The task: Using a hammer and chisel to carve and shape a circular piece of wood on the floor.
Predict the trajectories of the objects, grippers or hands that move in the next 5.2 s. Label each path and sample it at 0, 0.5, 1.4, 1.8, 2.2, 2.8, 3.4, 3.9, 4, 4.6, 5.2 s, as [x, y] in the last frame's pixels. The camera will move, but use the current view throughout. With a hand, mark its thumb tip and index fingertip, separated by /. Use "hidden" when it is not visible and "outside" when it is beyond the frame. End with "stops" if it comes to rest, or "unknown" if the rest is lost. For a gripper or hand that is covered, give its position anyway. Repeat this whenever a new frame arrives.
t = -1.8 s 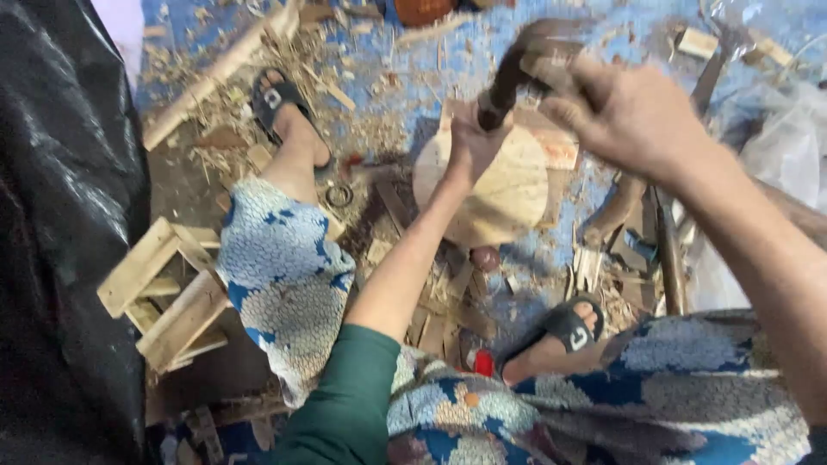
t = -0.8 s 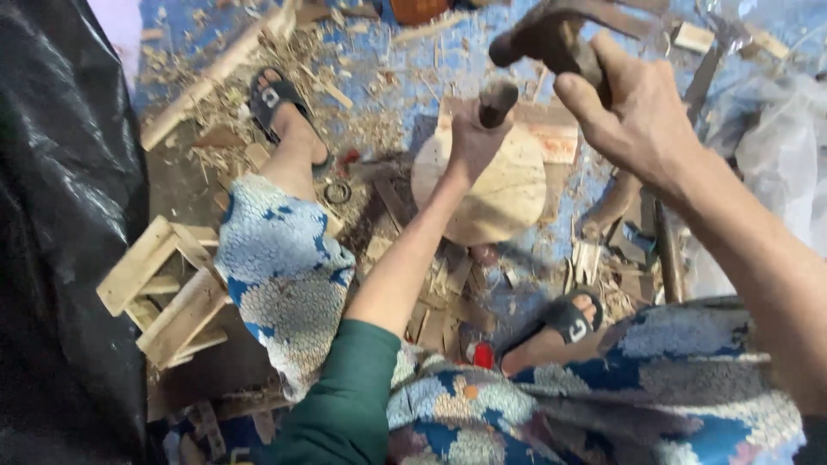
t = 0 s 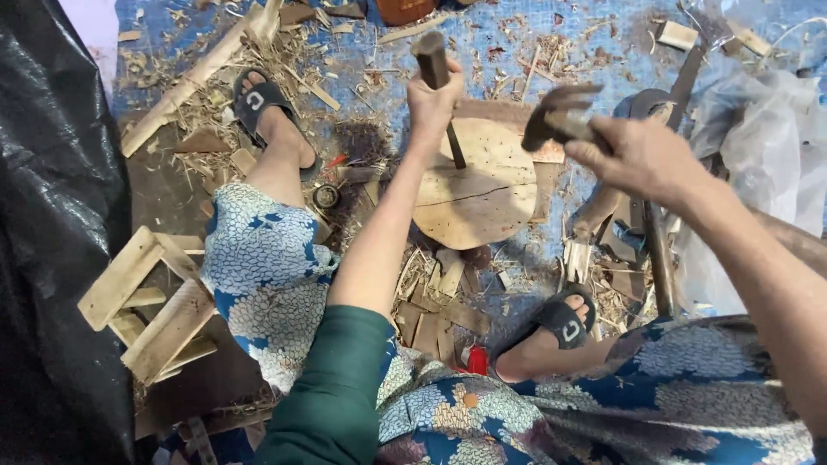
claw hammer: [556, 114] [548, 190] [581, 150] [553, 135] [552, 131] [582, 138] [577, 162] [622, 196] [620, 211] [658, 194] [610, 167]
wooden-handled chisel: [442, 98] [408, 123] [402, 192] [403, 218] [407, 215] [407, 133] [500, 193] [503, 194] [500, 193] [502, 175] [510, 166]
round wooden disc: [470, 183] [470, 183] [475, 196] [477, 202] [478, 199] [477, 174] [467, 172] stops
left hand: [463, 76]/[461, 68] [405, 88]/[395, 79] [420, 164]/[407, 165] [417, 189]/[407, 190] [414, 193]/[408, 189] [427, 98]/[417, 95] [532, 195]/[538, 188] [550, 195]/[529, 201] [544, 190]/[527, 195] [540, 165]/[525, 173] [537, 158]/[521, 161]
right hand: [571, 148]/[604, 161] [559, 210]/[579, 220] [585, 163]/[570, 185] [555, 150]/[547, 159] [553, 146]/[547, 154] [566, 162]/[573, 175] [559, 192]/[569, 201] [592, 214]/[600, 232] [581, 218]/[600, 229] [623, 214]/[613, 202] [579, 192]/[591, 193]

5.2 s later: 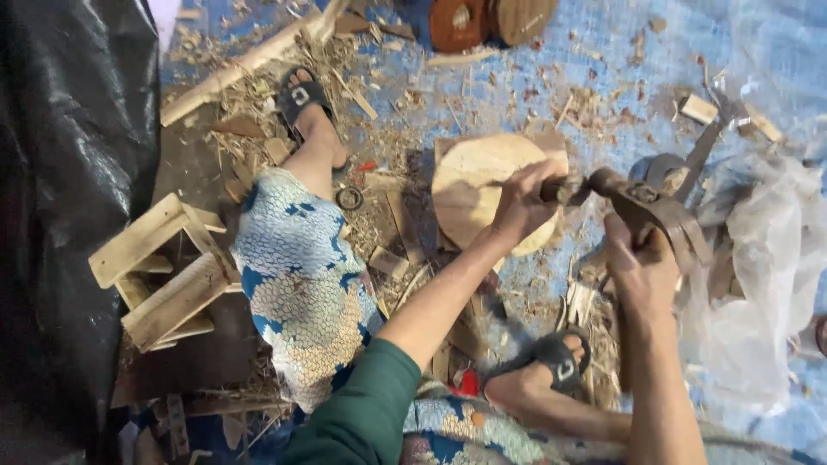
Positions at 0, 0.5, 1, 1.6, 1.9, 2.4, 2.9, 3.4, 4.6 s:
claw hammer: [643, 207] [684, 186] [658, 179] [554, 208] [555, 207] [557, 207] [556, 210] [556, 207] [576, 80]
wooden-handled chisel: [549, 190] [543, 186] [539, 192] [524, 234] [519, 237] [426, 155] [441, 148] [459, 139] [513, 134]
left hand: [577, 186]/[561, 187] [572, 177]/[560, 186] [575, 196]/[561, 189] [561, 246]/[553, 251] [553, 249]/[544, 253] [436, 126]/[424, 140] [461, 123]/[451, 135] [490, 120]/[476, 132] [531, 143]/[527, 142]
right hand: [612, 224]/[620, 228] [649, 205]/[672, 186] [627, 201]/[635, 188] [539, 220]/[548, 203] [537, 216]/[548, 202] [538, 214]/[548, 202] [535, 210]/[545, 209] [538, 213]/[545, 208] [550, 109]/[546, 101]

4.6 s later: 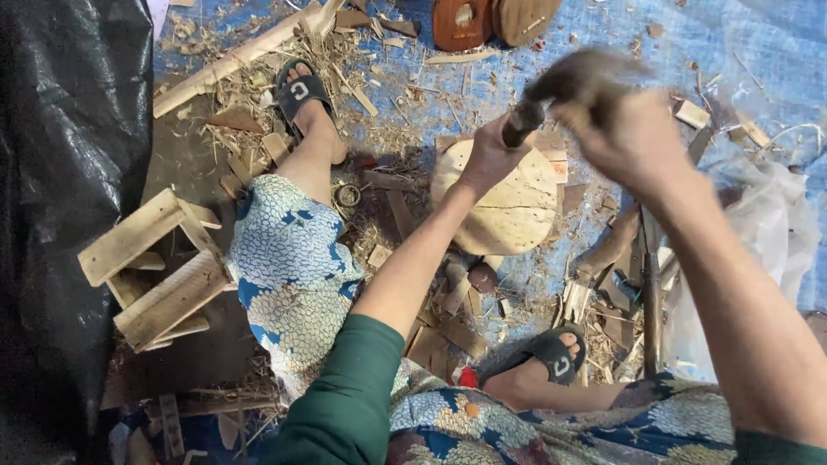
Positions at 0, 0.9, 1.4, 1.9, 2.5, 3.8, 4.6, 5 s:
claw hammer: [578, 76] [594, 99] [645, 79] [675, 55] [593, 83] [638, 77] [562, 193] [555, 204]
wooden-handled chisel: [514, 133] [536, 143] [519, 135] [517, 136] [515, 141] [518, 137] [469, 129] [430, 135]
left hand: [532, 142]/[527, 141] [543, 156]/[552, 129] [534, 148]/[540, 127] [535, 150]/[535, 137] [530, 155]/[531, 143] [533, 150]/[536, 135] [492, 111]/[484, 121] [438, 103]/[430, 108]
right hand: [552, 104]/[549, 96] [573, 124]/[577, 104] [616, 120]/[627, 132] [640, 85]/[656, 114] [568, 100]/[571, 106] [605, 106]/[602, 97] [550, 202]/[565, 220] [538, 213]/[560, 235]

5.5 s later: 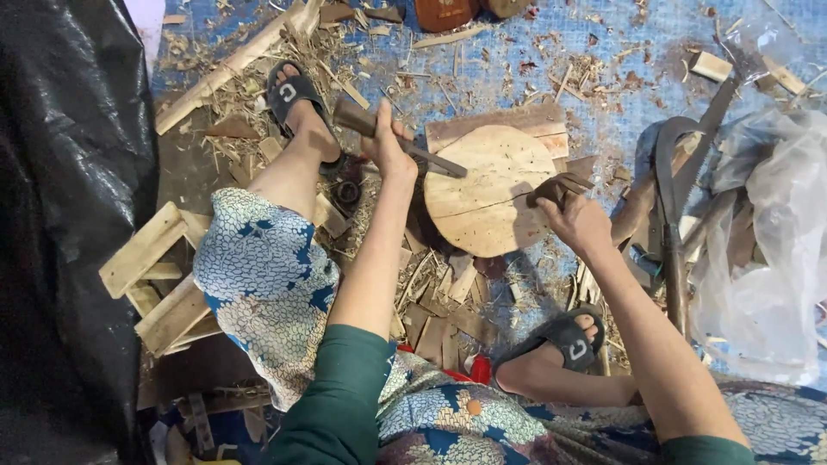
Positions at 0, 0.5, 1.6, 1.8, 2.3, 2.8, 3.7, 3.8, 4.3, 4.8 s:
claw hammer: [556, 189] [554, 190] [550, 196] [550, 198] [549, 198] [546, 197] [537, 9] [535, 32] [550, 36] [539, 7]
wooden-handled chisel: [401, 143] [419, 155] [390, 110] [427, 121] [434, 115] [442, 109] [479, 96] [481, 99] [470, 90] [484, 101]
round wooden disc: [491, 190] [493, 189] [490, 169] stops
left hand: [380, 100]/[383, 118] [418, 114]/[422, 133] [417, 92]/[406, 105] [444, 88]/[435, 101] [456, 93]/[450, 103] [464, 88]/[460, 97] [500, 99]/[493, 85] [503, 103]/[495, 100] [491, 104]/[482, 85] [504, 108]/[499, 91]
right hand: [540, 200]/[564, 219] [536, 198]/[560, 219] [533, 204]/[551, 219] [527, 200]/[546, 216] [523, 198]/[544, 213] [527, 202]/[548, 217] [505, 38]/[496, 37] [522, 50]/[529, 31] [529, 68]/[538, 45] [515, 28]/[504, 35]

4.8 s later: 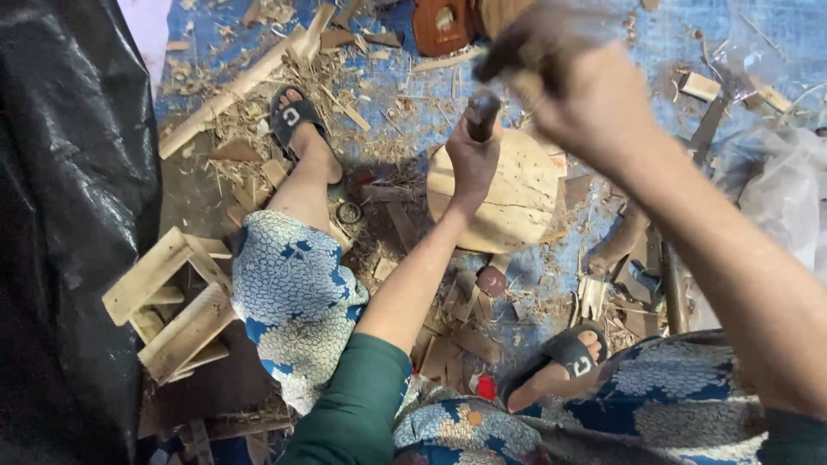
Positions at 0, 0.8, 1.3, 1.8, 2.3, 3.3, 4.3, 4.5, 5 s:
claw hammer: [532, 39] [541, 37] [531, 46] [560, 140] [540, 207] [532, 205] [554, 156] [596, 43] [520, 68]
wooden-handled chisel: [479, 123] [475, 126] [482, 125] [462, 124] [427, 140] [427, 143] [480, 131] [474, 121] [483, 128]
left hand: [499, 129]/[494, 114] [497, 132]/[492, 120] [500, 135]/[495, 130] [481, 122]/[476, 128] [432, 112]/[427, 116] [432, 116]/[423, 123] [503, 124]/[497, 122] [497, 120]/[492, 125] [502, 140]/[497, 123]
right hand: [510, 58]/[500, 65] [507, 57]/[497, 50] [519, 65]/[516, 60] [534, 151]/[550, 158] [523, 219]/[550, 225] [523, 220]/[546, 229] [523, 164]/[547, 188] [564, 77]/[573, 94] [509, 98]/[516, 86]

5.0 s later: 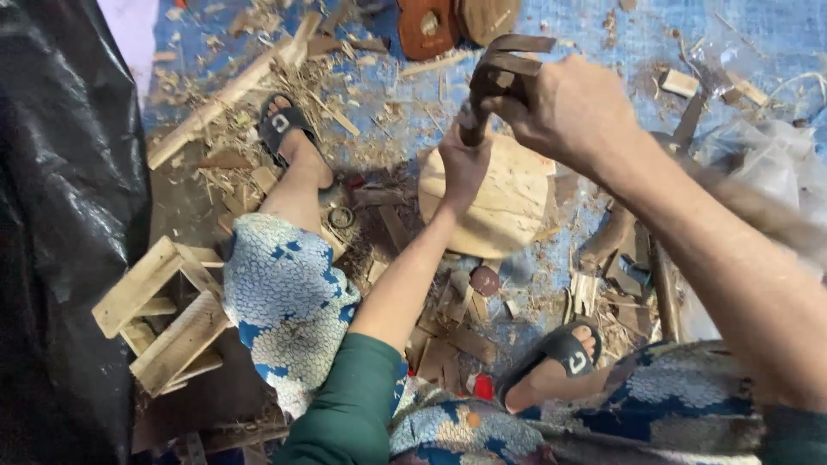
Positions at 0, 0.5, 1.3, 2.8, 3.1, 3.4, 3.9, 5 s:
claw hammer: [504, 70] [561, 16] [569, 24] [533, 206] [528, 202] [530, 203] [549, 204] [561, 213]
wooden-handled chisel: [470, 130] [463, 128] [473, 131] [433, 142] [401, 167] [403, 179] [514, 213] [524, 220]
left hand: [490, 141]/[484, 125] [484, 131]/[480, 126] [491, 137]/[485, 130] [445, 122]/[442, 133] [399, 141]/[390, 150] [389, 152]/[385, 167] [541, 216]/[539, 202] [558, 231]/[547, 222]
right hand: [494, 99]/[500, 87] [531, 34]/[522, 30] [542, 57]/[554, 77] [516, 217]/[539, 231] [507, 214]/[532, 232] [501, 203]/[526, 220] [511, 221]/[521, 209] [533, 209]/[535, 205]

